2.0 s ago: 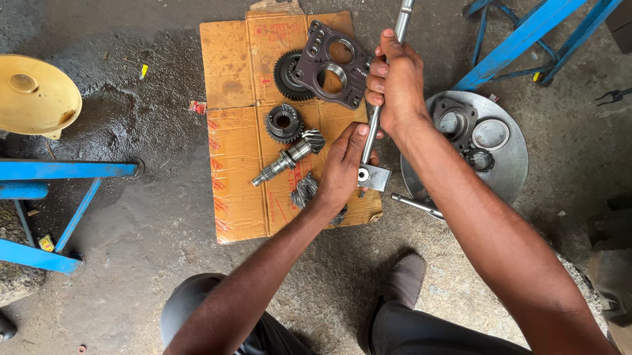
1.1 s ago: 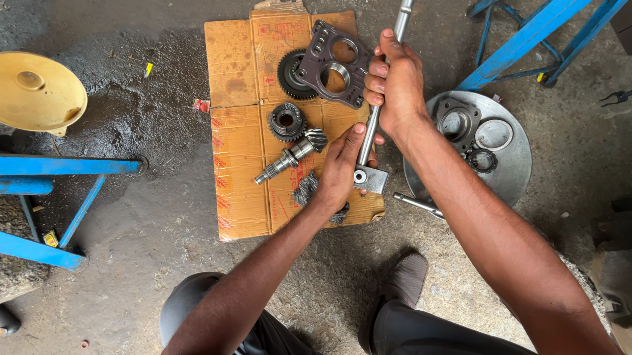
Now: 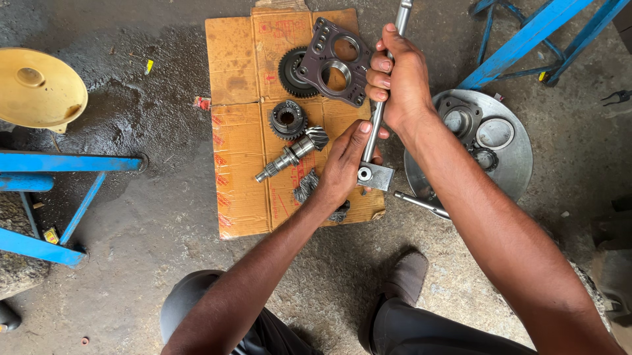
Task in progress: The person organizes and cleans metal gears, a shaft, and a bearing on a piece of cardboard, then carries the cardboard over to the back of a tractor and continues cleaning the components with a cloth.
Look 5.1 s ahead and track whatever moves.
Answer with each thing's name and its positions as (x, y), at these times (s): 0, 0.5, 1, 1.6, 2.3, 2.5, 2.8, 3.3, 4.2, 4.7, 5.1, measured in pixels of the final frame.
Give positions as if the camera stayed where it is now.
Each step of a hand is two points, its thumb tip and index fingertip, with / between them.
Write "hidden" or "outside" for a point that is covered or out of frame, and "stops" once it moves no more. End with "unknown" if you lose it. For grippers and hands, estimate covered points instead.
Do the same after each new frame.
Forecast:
steel shift rod with block end: (382, 93) (387, 92) (386, 90) (386, 90) (400, 86) (410, 81) (408, 83) (398, 87) (383, 96) (386, 96) (388, 91)
left hand: (363, 127)/(383, 140) (364, 122)/(383, 145) (362, 120)/(385, 143) (367, 124)/(386, 142) (358, 120)/(379, 127) (370, 129)/(374, 124) (379, 148)/(379, 124) (370, 139)/(369, 144) (364, 118)/(374, 132) (376, 125)/(385, 151) (371, 119)/(381, 151)
right hand: (393, 25)/(386, 49) (400, 25)/(392, 47) (400, 25)/(390, 48) (394, 26)/(388, 48) (415, 24)/(405, 43) (435, 17)/(425, 37) (430, 21)/(420, 39) (411, 27)/(401, 47) (391, 36)/(383, 57) (395, 35)/(386, 56) (399, 32)/(391, 53)

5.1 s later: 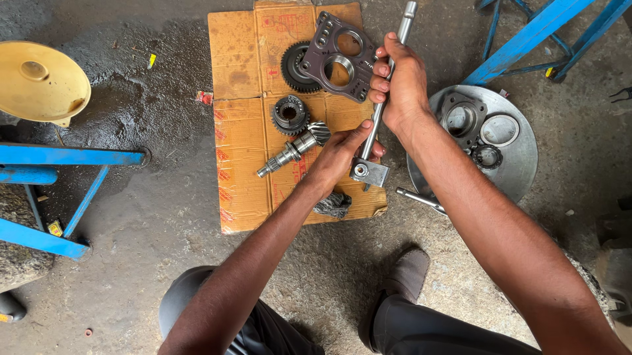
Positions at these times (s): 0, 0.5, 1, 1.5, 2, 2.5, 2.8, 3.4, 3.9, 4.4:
steel shift rod with block end: (383, 94) (384, 91) (402, 82) (392, 88) (391, 90) (393, 90) (394, 89) (409, 93) (425, 94) (452, 135)
left hand: (366, 122)/(377, 153) (362, 119)/(379, 149) (332, 120)/(349, 128) (310, 109)/(333, 135) (308, 113)/(332, 137) (312, 115)/(336, 138) (322, 116)/(341, 137) (363, 144)/(368, 149) (364, 160)/(368, 165) (367, 166)/(367, 177)
right hand: (393, 35)/(385, 56) (400, 27)/(388, 49) (441, 26)/(424, 43) (430, 29)/(414, 47) (428, 32)/(412, 50) (429, 31)/(415, 49) (430, 30)/(414, 50) (414, 38)/(402, 58) (384, 60)/(385, 76) (392, 147)/(390, 138)

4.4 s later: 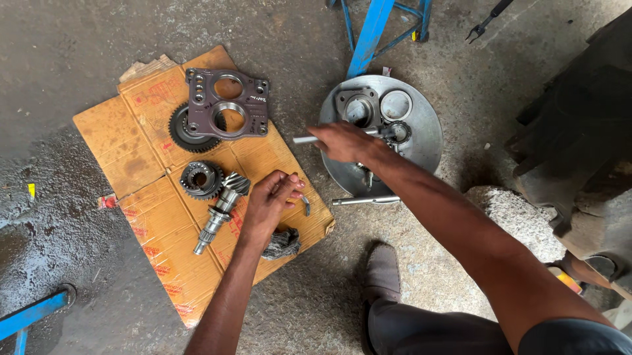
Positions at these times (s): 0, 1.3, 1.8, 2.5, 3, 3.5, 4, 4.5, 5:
steel shift rod with block end: (348, 135) (357, 137) (374, 150) stops
ring-shaped roller bearing: (398, 131) (398, 131) (407, 128) (414, 135) (413, 147) (412, 152) (403, 151) (413, 126) (281, 148)
left hand: (293, 177)/(299, 186) (312, 185)/(314, 192) (310, 188)/(311, 195) (312, 188)/(313, 195) (312, 182)/(314, 189) (304, 190)/(307, 197) (303, 190)/(306, 196) (303, 187)/(307, 191) (259, 142)/(280, 131)
right hand: (317, 146)/(313, 138) (351, 160)/(335, 147) (406, 141)/(402, 135) (425, 143)/(422, 142) (422, 158)/(421, 150) (415, 179)/(411, 159) (407, 170)/(409, 161) (420, 120)/(412, 123) (281, 161)/(276, 160)

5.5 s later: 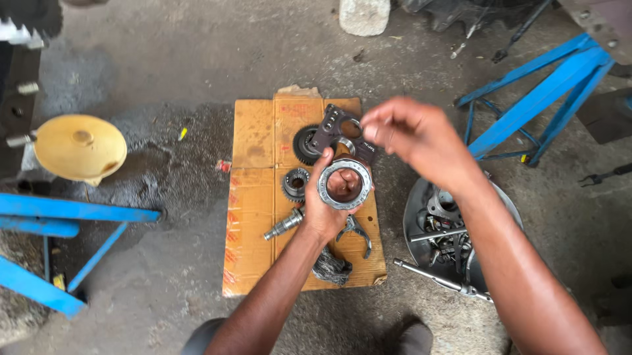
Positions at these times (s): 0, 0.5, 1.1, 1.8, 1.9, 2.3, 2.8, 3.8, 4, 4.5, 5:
ring-shaped roller bearing: (345, 184) (352, 177) (345, 169) (332, 162) (331, 162) (336, 169) (328, 169) (329, 171) (322, 168) (323, 170) (326, 172)
left hand: (327, 148)/(362, 172) (337, 141)/(360, 152) (329, 139)/(350, 159) (314, 131)/(341, 152) (314, 129)/(339, 152) (323, 135)/(348, 156) (313, 136)/(337, 158) (312, 141)/(334, 155) (302, 139)/(330, 154) (300, 139)/(332, 153) (306, 145)/(337, 152)
right hand: (370, 133)/(365, 127) (344, 163)/(346, 137) (330, 194)/(331, 120) (373, 131)/(373, 115) (369, 138)/(371, 133) (350, 153)/(371, 154) (362, 161)/(365, 160) (345, 159)/(354, 154) (348, 168)/(351, 162) stops

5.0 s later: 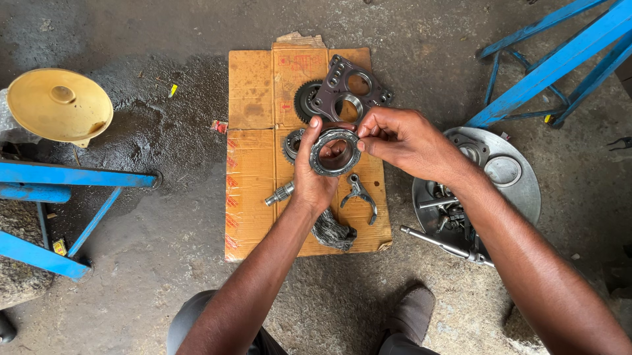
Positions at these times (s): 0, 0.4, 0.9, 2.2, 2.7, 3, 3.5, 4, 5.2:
ring-shaped roller bearing: (335, 152) (336, 152) (337, 150) (330, 137) (334, 137) (344, 144) (356, 155) (357, 157) (359, 177)
left hand: (314, 123)/(347, 131) (315, 122)/(348, 131) (315, 123)/(342, 140) (307, 114)/(331, 127) (310, 112)/(335, 125) (328, 113)/(350, 131) (350, 117)/(363, 130) (345, 131)/(358, 129) (345, 152)/(358, 168)
right hand: (361, 148)/(362, 143) (361, 147)/(364, 143) (361, 136)/(362, 139) (355, 137)/(366, 138) (352, 157)/(364, 158) (375, 138)/(374, 140) (371, 136)/(369, 131) (369, 138)/(371, 135) (369, 148)/(381, 148)

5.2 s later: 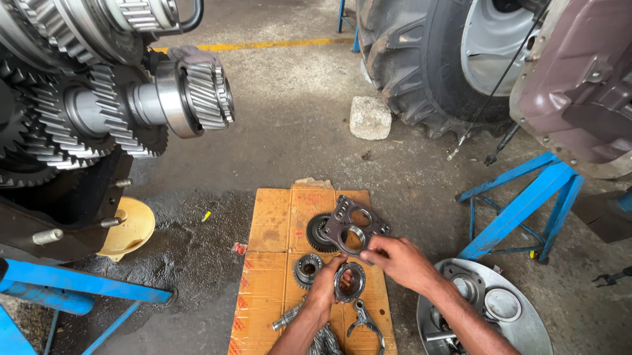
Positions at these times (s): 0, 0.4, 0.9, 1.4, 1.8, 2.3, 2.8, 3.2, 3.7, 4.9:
ring-shaped roller bearing: (349, 282) (353, 281) (352, 273) (337, 252) (318, 256) (311, 236) (311, 245) (309, 184) (304, 23) hidden
left hand: (341, 255)/(349, 272) (340, 257)/(355, 257) (339, 254)/(348, 251) (323, 230)/(335, 239) (295, 237)/(325, 243) (295, 243)/(302, 244) (294, 254)/(294, 252) (285, 253)/(288, 246) (273, 258)/(278, 255) (305, 258)/(305, 252)
right hand: (364, 256)/(374, 259) (341, 281)/(347, 234) (368, 244)/(370, 233) (368, 236)/(365, 240) (331, 260)/(330, 239) (317, 234)/(312, 236) (322, 247)/(315, 241) (330, 222)/(323, 213) (331, 83)/(302, 77) (322, 233)/(322, 227)

